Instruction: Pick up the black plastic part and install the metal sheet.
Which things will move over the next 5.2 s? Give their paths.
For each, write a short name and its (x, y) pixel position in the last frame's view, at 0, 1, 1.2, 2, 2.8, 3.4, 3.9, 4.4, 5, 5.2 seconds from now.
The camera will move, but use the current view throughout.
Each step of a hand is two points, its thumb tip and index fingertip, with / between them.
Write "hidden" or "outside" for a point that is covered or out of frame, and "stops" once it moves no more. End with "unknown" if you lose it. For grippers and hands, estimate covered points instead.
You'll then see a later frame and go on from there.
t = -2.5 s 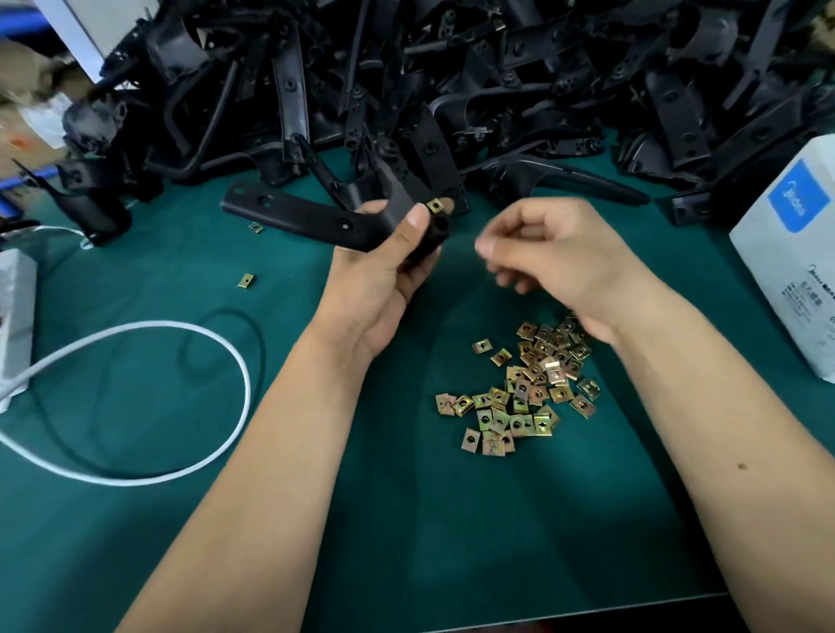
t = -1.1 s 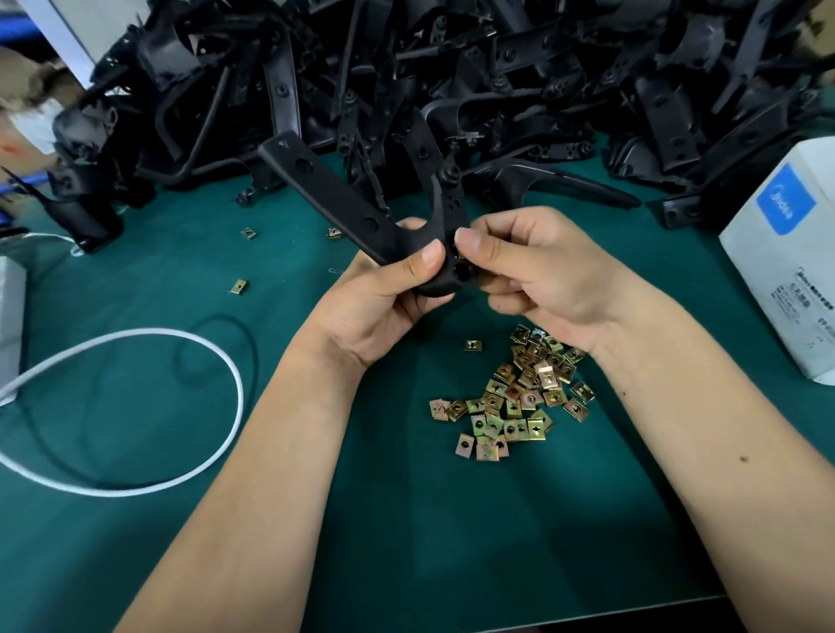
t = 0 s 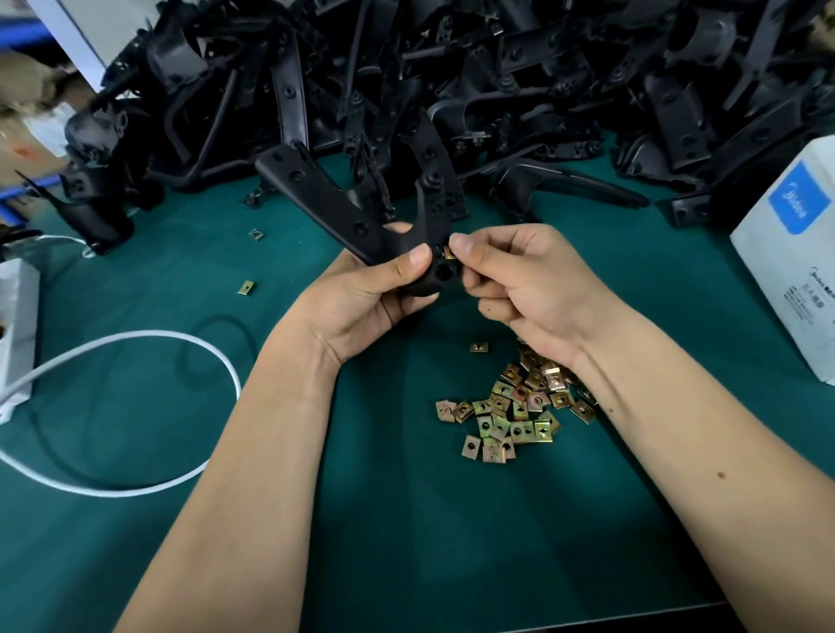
black plastic bracket: (365, 235) (332, 231) (334, 233) (375, 248) (380, 251) (378, 250) (381, 250) (380, 244) stops
brass metal clip: (446, 253) (417, 223) (419, 225) (458, 274) (459, 283) (457, 282) (463, 288) (461, 274) (446, 294) (458, 291)
brass metal clip: hidden hidden hidden (476, 223) (466, 236) (470, 238) (470, 239) (464, 230) (458, 249) (461, 243)
left hand: (432, 253)/(429, 239) (405, 226)/(375, 218) (407, 226)/(377, 218) (447, 271)/(431, 246) (456, 282)/(434, 254) (458, 290)/(453, 265) (469, 292)/(467, 268) (466, 287)/(456, 258) (445, 233)/(440, 242) (453, 233)/(449, 248)
right hand: (454, 246)/(467, 274) (508, 271)/(475, 259) (499, 263)/(487, 249) (487, 226)/(480, 213) (477, 240)/(472, 215) (475, 245)/(469, 212) (477, 249)/(471, 213) (472, 242)/(460, 235) (464, 246)/(465, 268) (466, 239)/(475, 267)

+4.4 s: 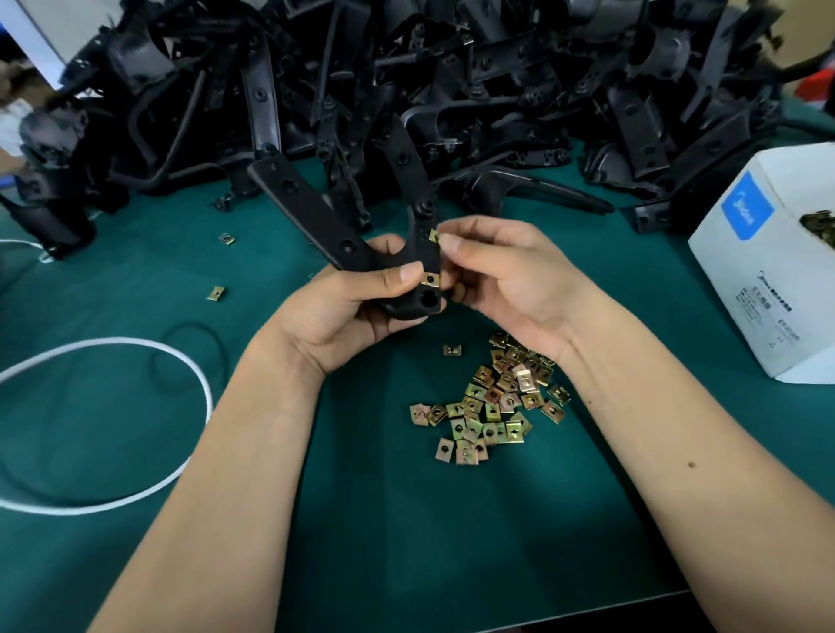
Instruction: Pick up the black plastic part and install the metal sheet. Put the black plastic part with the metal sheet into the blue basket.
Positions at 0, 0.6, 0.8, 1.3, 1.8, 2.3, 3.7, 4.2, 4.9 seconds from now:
black plastic bracket: (350, 251) (347, 245) (353, 249) (356, 251) (357, 255) (675, 159) hidden hidden hidden
brass metal clip: (431, 279) (417, 299) (429, 297) hidden hidden hidden hidden hidden hidden
brass metal clip: (434, 236) (429, 255) (432, 249) (434, 238) (433, 234) hidden hidden hidden hidden
left hand: (435, 292)/(426, 264) (415, 239)/(410, 248) (423, 239)/(419, 253) (415, 245)/(406, 251) (419, 245)/(414, 250) (753, 155)/(822, 195) outside (367, 226)/(378, 221) (311, 213)/(306, 165)
right hand: (442, 248)/(430, 241) (435, 252)/(436, 273) (437, 245)/(446, 272) (404, 257)/(429, 253) (411, 244)/(431, 250) (822, 152)/(810, 163) outside (429, 275)/(423, 263) (366, 173)/(358, 155)

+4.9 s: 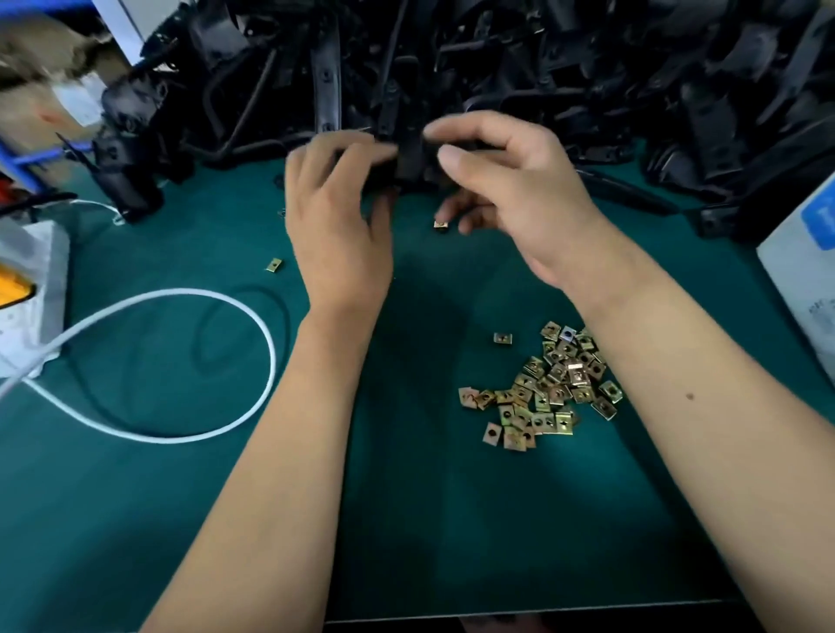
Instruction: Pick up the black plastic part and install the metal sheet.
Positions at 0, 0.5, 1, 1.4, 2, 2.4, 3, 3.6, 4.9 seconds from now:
black plastic bracket: (410, 162) (389, 243) (402, 269) (412, 291) (426, 258) (433, 254) (430, 251) (401, 279) (430, 291)
brass metal clip: hidden (469, 399) (479, 348) (486, 309) (496, 255) (496, 259) (487, 249) (460, 234) (495, 277)
brass metal clip: (502, 338) (502, 338) (502, 338) (502, 338) (502, 338) (502, 338) (502, 338) (517, 323) (489, 238)
left hand: (379, 191)/(379, 143) (389, 205)/(397, 187) (423, 197)/(435, 205) (482, 259)/(467, 228) (475, 276)/(462, 228) (479, 276)/(462, 235) (482, 259)/(454, 233) (442, 214)/(422, 230) (474, 248)/(463, 250)
right hand: (441, 153)/(433, 135) (468, 405)/(464, 389) (469, 352)/(484, 348) (501, 248)/(490, 244) (500, 254)/(490, 256) (501, 257)/(502, 239) (504, 235)/(488, 256) (504, 339)/(518, 316) (494, 225)/(494, 253)

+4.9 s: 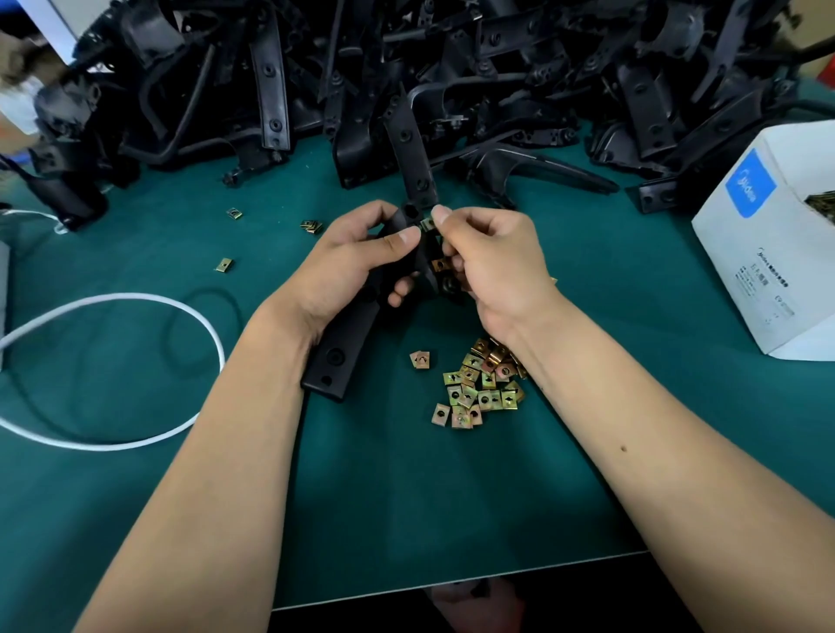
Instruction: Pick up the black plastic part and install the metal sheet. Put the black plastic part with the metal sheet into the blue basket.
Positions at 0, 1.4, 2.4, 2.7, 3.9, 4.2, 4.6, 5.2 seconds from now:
black plastic bracket: (378, 281) (385, 281) (382, 278) (385, 279) (680, 167) outside outside hidden
brass metal clip: (441, 264) (449, 264) (425, 223) (431, 222) (828, 157) hidden hidden hidden
brass metal clip: (427, 224) (434, 224) (401, 202) (392, 195) (834, 70) hidden hidden hidden
left hand: (417, 236)/(408, 238) (417, 230)/(421, 230) (395, 205)/(392, 191) (400, 209)/(393, 191) (659, 193)/(684, 147) outside outside outside
right hand: (437, 212)/(437, 240) (443, 220)/(452, 244) (424, 239)/(425, 226) (417, 236)/(429, 227) (782, 105)/(788, 107) outside outside outside

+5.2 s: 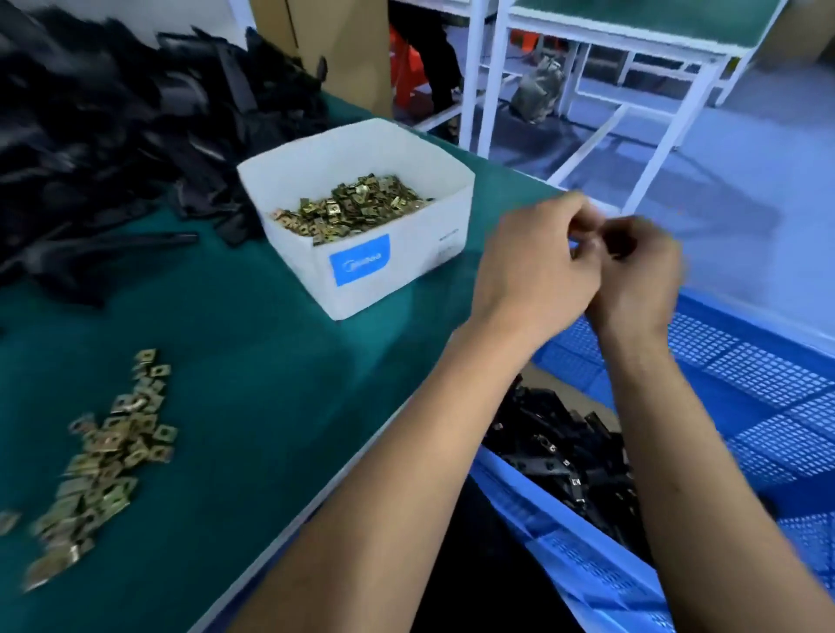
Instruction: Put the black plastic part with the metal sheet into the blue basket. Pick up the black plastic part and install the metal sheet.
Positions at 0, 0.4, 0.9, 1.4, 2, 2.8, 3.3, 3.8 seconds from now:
brass metal clip: hidden hidden hidden hidden (21, 521) outside outside outside
left hand: (577, 244)/(592, 235) outside outside outside outside outside outside outside
right hand: (590, 239)/(582, 239) (40, 275)/(28, 283) outside outside (13, 523)/(12, 519) outside outside outside

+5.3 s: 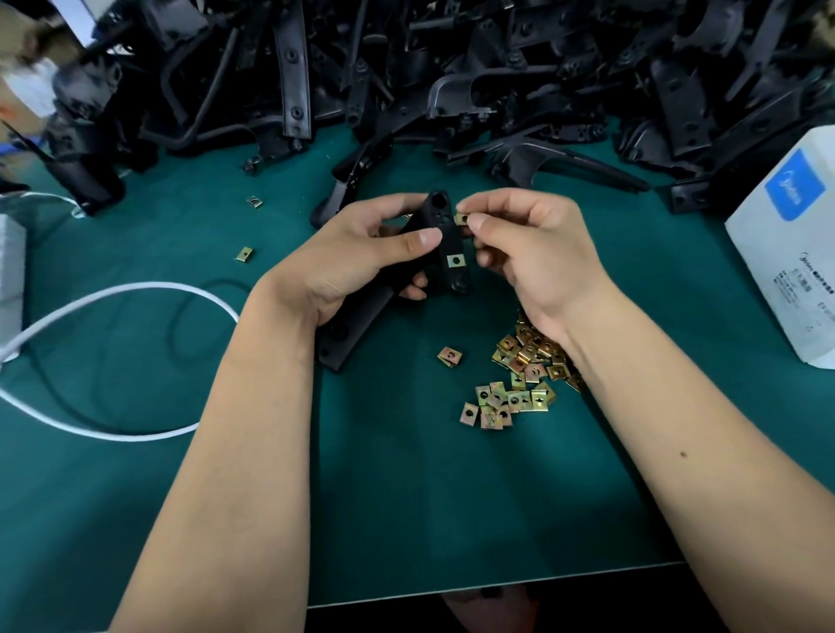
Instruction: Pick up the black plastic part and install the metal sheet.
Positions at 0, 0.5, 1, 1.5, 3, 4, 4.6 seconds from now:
black plastic bracket: (389, 277) (393, 278) (399, 276) (394, 269) outside outside hidden
brass metal clip: (461, 219) (464, 224) (456, 230) (436, 202) hidden hidden hidden
left hand: (436, 239)/(448, 215) (443, 243)/(455, 214) (447, 247)/(460, 214) (428, 214)/(423, 215) outside outside outside
right hand: (471, 228)/(460, 217) (471, 228)/(478, 199) (465, 231)/(471, 206) (444, 246)/(459, 226) outside outside outside

